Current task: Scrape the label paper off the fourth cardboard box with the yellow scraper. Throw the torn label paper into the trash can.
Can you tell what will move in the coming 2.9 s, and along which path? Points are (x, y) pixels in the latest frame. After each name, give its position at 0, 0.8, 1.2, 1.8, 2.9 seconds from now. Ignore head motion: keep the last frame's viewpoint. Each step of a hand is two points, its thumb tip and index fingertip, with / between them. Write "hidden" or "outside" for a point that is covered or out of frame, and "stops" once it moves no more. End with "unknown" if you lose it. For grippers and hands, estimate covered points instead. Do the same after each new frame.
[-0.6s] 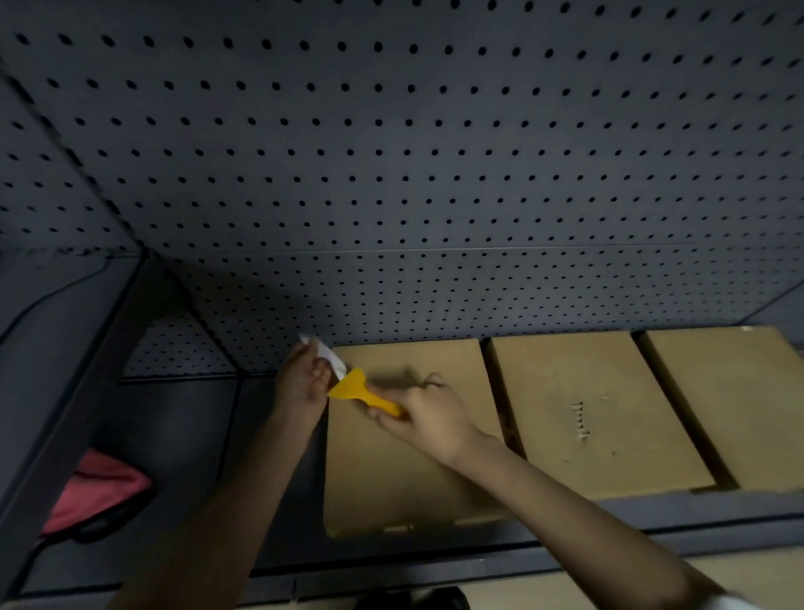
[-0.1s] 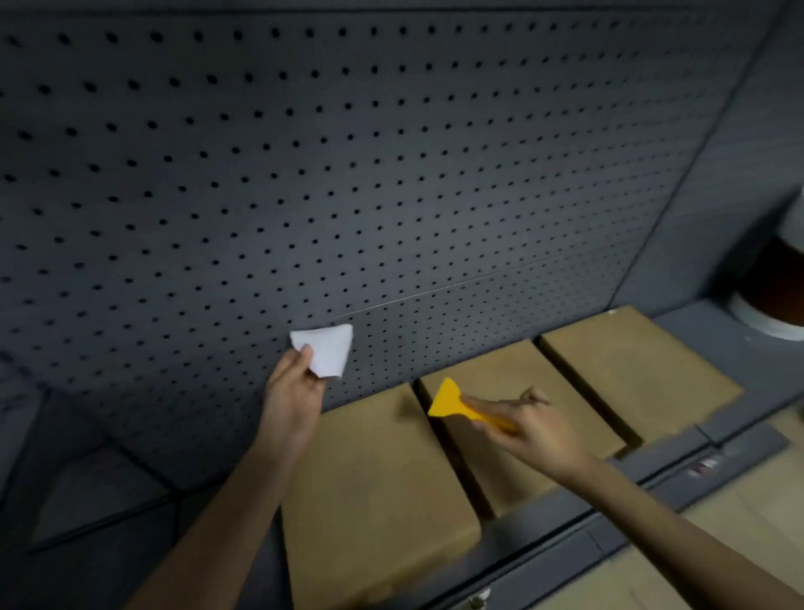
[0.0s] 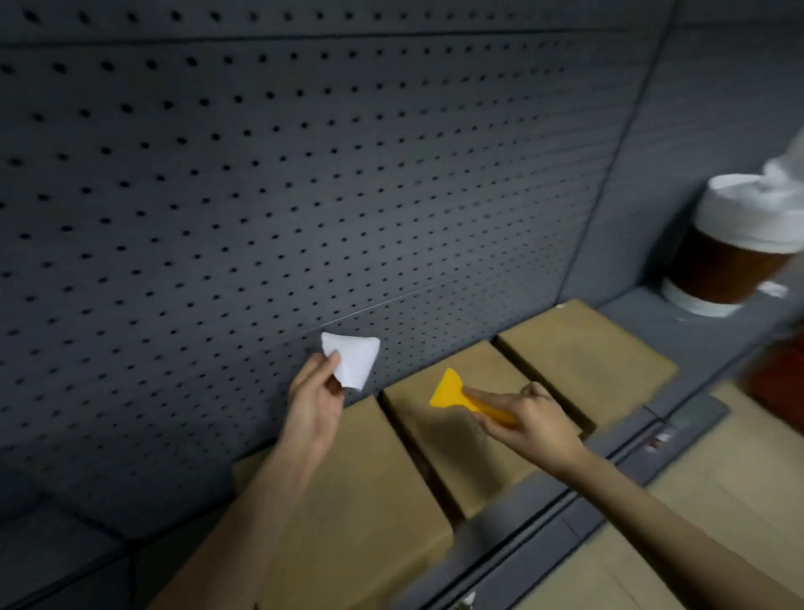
yellow plastic scraper: (464, 397) outside outside outside (797, 157)
white label paper: (352, 358) outside outside (790, 172) hidden
left hand: (341, 357)/(346, 348) outside outside (793, 184)/(788, 181) (758, 165)/(748, 169)
right hand: (477, 420)/(457, 386) outside outside outside outside/(782, 153)

